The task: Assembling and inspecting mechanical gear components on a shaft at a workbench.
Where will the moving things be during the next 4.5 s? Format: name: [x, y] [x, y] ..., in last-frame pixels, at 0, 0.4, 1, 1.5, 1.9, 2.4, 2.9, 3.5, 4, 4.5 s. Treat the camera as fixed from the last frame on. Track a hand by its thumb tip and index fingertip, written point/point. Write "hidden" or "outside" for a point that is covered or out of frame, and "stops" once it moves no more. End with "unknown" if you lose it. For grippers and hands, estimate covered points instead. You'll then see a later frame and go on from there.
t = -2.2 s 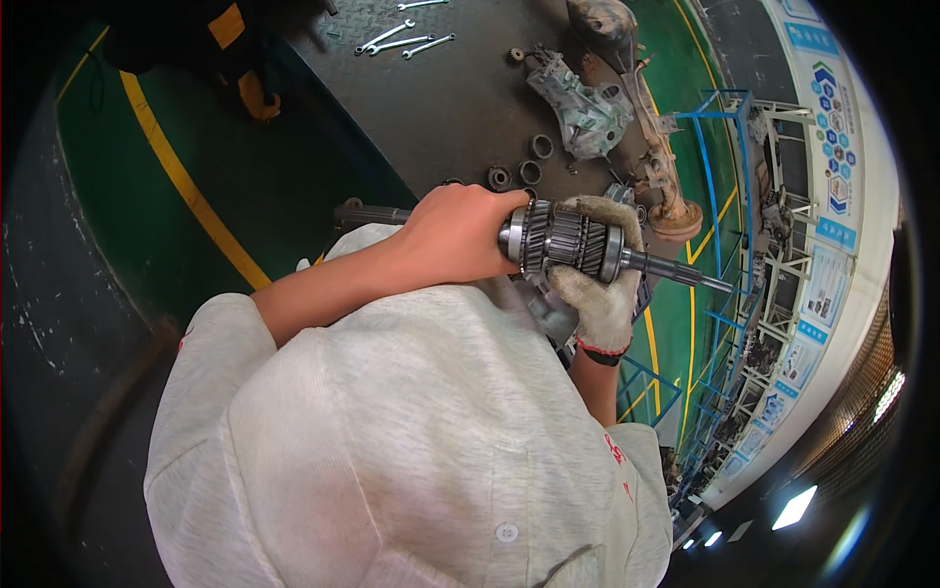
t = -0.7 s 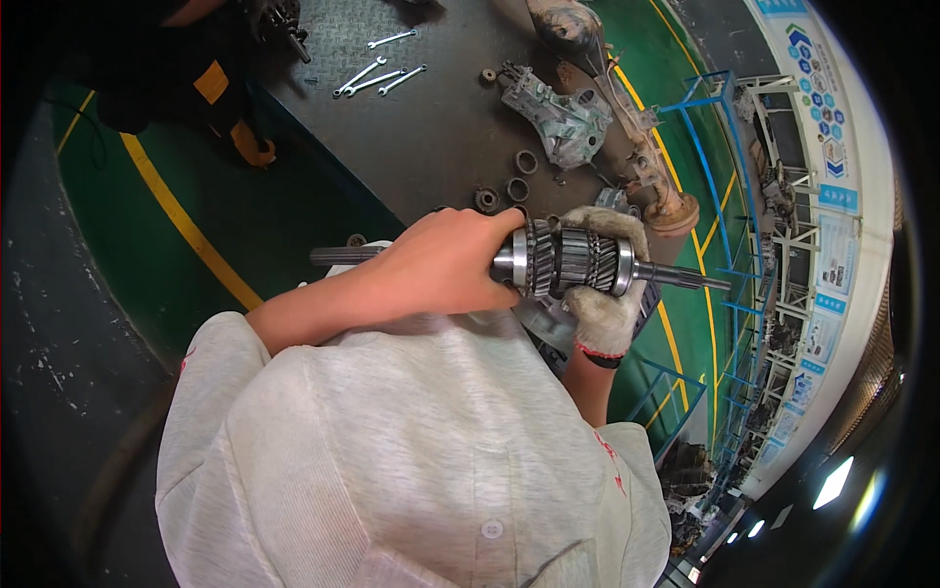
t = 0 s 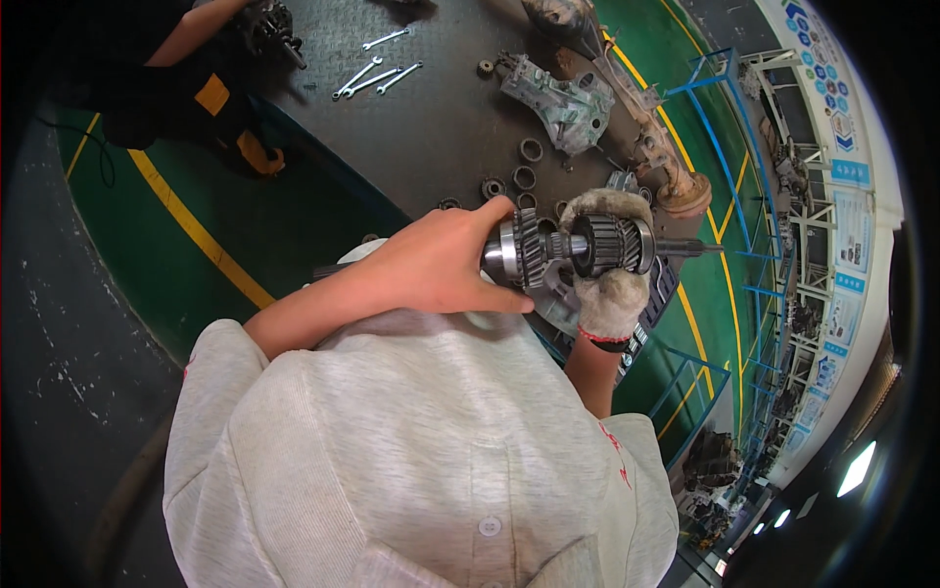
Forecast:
long splined steel shaft: [350, 270] [367, 268] [353, 267] [492, 260] [521, 239] [435, 202] hidden hidden hidden hidden
short input shaft with gear and bearing: [632, 245] [611, 241] [625, 241] [633, 247] [663, 232] [685, 223] [787, 185] [846, 185] [802, 134] [747, 141]
helical gear with shiny collar: [520, 248] [537, 250] [516, 246] [527, 253] [552, 236] [590, 216] [672, 196] [724, 153] [712, 125] [668, 130]
left hand: [521, 307]/[508, 232] [532, 302]/[519, 220] [508, 295]/[504, 220] [521, 307]/[521, 234] [531, 265]/[540, 210] [572, 234]/[584, 204] [647, 281]/[669, 251] [730, 237]/[747, 144] [698, 196]/[716, 118] [662, 209]/[689, 115]
right hand: [615, 284]/[611, 196] [642, 277]/[604, 195] [602, 272]/[607, 195] [575, 293]/[599, 200] [597, 266]/[629, 175] [602, 234]/[642, 180] [829, 177]/[784, 122] [879, 188]/[848, 120] [839, 140]/[823, 81] [837, 191]/[862, 142]

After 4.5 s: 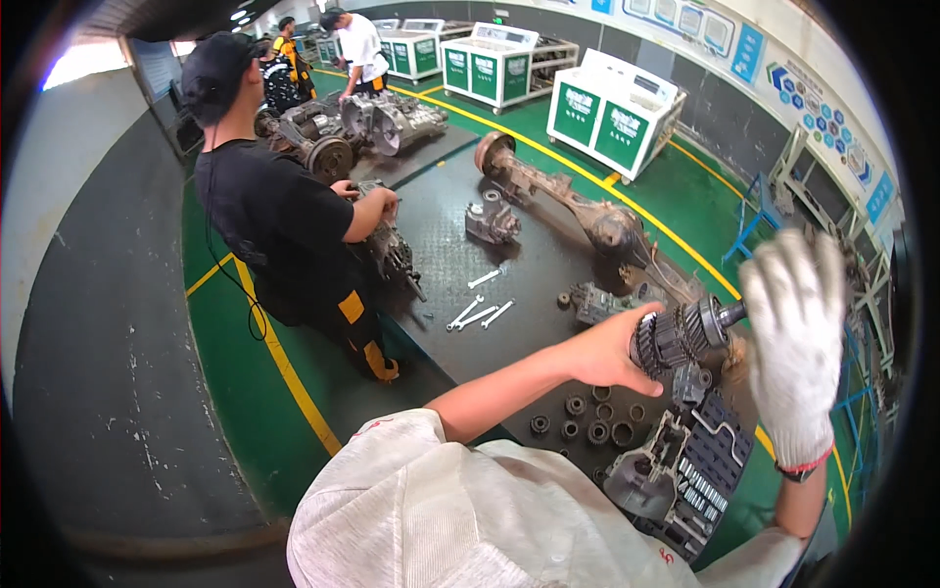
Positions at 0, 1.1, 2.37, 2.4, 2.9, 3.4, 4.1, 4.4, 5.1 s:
long splined steel shaft: hidden [729, 267] [788, 341] [791, 344] [806, 350] [785, 331] [747, 328] [670, 328] [552, 355]
short input shaft with gear and bearing: [711, 320] [670, 407] hidden hidden hidden hidden [702, 415] [676, 421] [605, 425]
helical gear with shiny collar: [656, 341] [686, 395] [738, 395] [739, 395] [741, 404] [737, 401] [725, 402] [675, 406] [584, 422]
left hand: [655, 395]/[673, 322] [679, 364]/[680, 350] [759, 442]/[778, 339] [760, 443]/[781, 341] [761, 450]/[796, 360] [756, 445]/[775, 356] [765, 318]/[738, 358] [688, 316]/[667, 356] [572, 348]/[554, 370]
right hand: [766, 317]/[766, 268] [651, 414]/[666, 360] [732, 422]/[718, 371] [732, 425]/[719, 373] [726, 436]/[722, 385] [723, 434]/[719, 385] [682, 421]/[696, 382] [652, 432]/[670, 390] [577, 430]/[596, 423]

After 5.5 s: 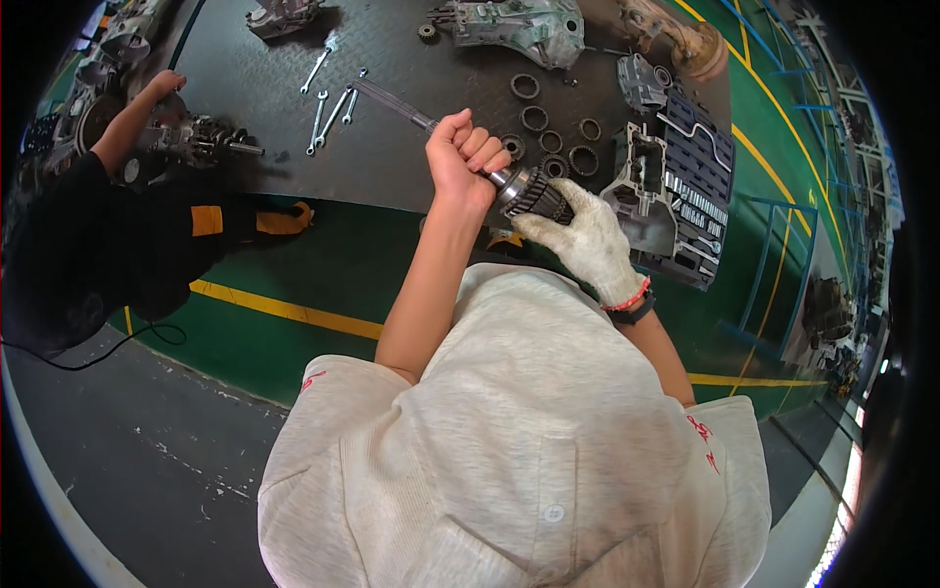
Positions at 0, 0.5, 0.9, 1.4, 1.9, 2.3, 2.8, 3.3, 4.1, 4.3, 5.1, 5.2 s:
long splined steel shaft: [438, 132] [427, 127] [403, 144] [402, 143] [422, 171] [394, 155] [395, 182] [390, 236] [364, 293] [370, 284] [399, 273] [405, 272]
short input shaft with gear and bearing: [555, 204] [542, 192] [571, 234] [591, 235] [601, 242] [602, 251] [577, 237] [516, 202] [444, 166] stops
helical gear with shiny collar: [523, 193] [512, 174] [463, 158] [485, 158] stops
left hand: [462, 109]/[447, 150] [433, 100]/[424, 135] [401, 124]/[401, 145] [398, 121]/[397, 140] [413, 144]/[410, 156] [397, 141]/[399, 150] [394, 164]/[394, 172] [376, 211]/[370, 229] [349, 271]/[347, 287] [354, 257]/[351, 274] [381, 254]/[382, 267] [381, 254]/[383, 267]
right hand: [520, 223]/[547, 194] [524, 201]/[530, 181] [565, 237]/[561, 223] [589, 239]/[580, 227] [602, 245]/[591, 229] [598, 259]/[596, 232] [570, 246]/[568, 223] [461, 189]/[472, 181] [443, 187]/[443, 176] [409, 183]/[407, 168] [544, 187]/[551, 155] [546, 188]/[552, 154]

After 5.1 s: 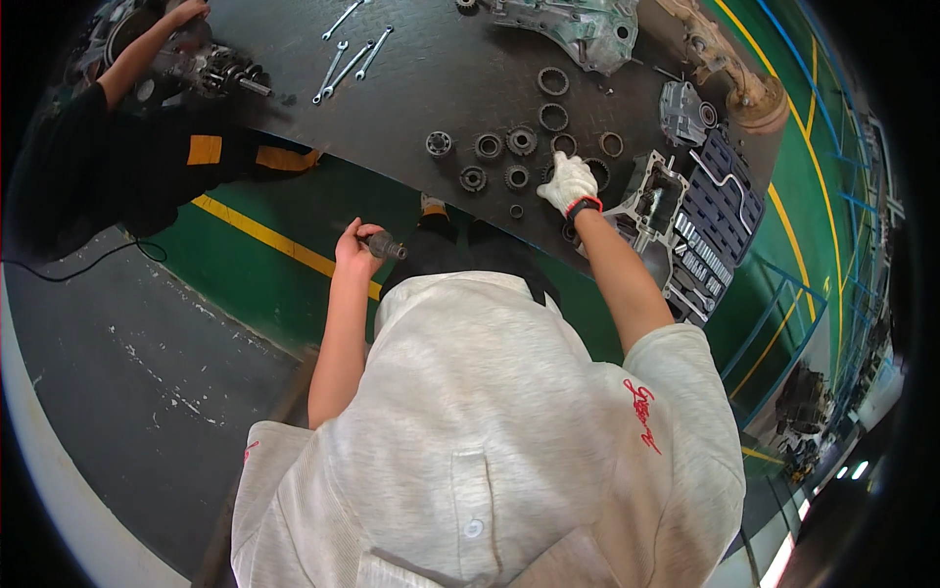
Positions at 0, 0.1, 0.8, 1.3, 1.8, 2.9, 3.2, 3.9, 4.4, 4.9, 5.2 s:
long splined steel shaft: [372, 241] [377, 242] [353, 225] [299, 226] [287, 323] [391, 223] [419, 282] [403, 295] [382, 293] [367, 287] [363, 286]
large dark toothed gear: [551, 175] [554, 175] [479, 253] [437, 253] [478, 301] [388, 332] [386, 274] [399, 280] [388, 278] [373, 275] [369, 274]
left hand: [359, 218]/[356, 232] [359, 219]/[356, 232] [319, 184]/[328, 226] [298, 185]/[322, 241] [333, 335]/[352, 341] [387, 181]/[410, 206] [384, 202]/[422, 208] [406, 223]/[435, 226] [401, 240]/[391, 255] [389, 241]/[381, 253] [385, 239]/[378, 252]
right hand: [544, 192]/[562, 160] [543, 194]/[562, 160] [467, 313]/[471, 198] [419, 317]/[444, 188] [459, 377]/[470, 204] [361, 367]/[365, 273] [363, 306]/[378, 237] [400, 306]/[389, 247] [490, 199]/[496, 187] [463, 212]/[474, 183] [470, 186]/[470, 180]

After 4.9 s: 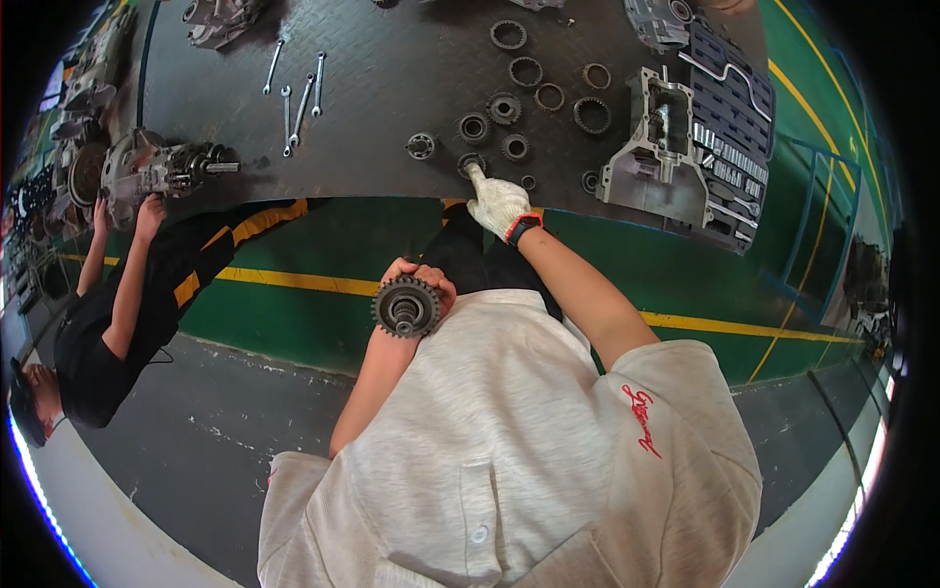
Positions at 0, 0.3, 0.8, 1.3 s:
long splined steel shaft: [404, 319] [399, 320] [388, 315] [399, 292]
large dark toothed gear: [405, 306] [401, 306] [390, 302] [402, 282]
left hand: [408, 266]/[405, 282] [404, 266]/[401, 283] [388, 264]/[387, 280] [402, 239]/[401, 254]
right hand: [475, 201]/[476, 168] [472, 173]/[470, 167] [524, 139]/[537, 118] [610, 100]/[607, 93]

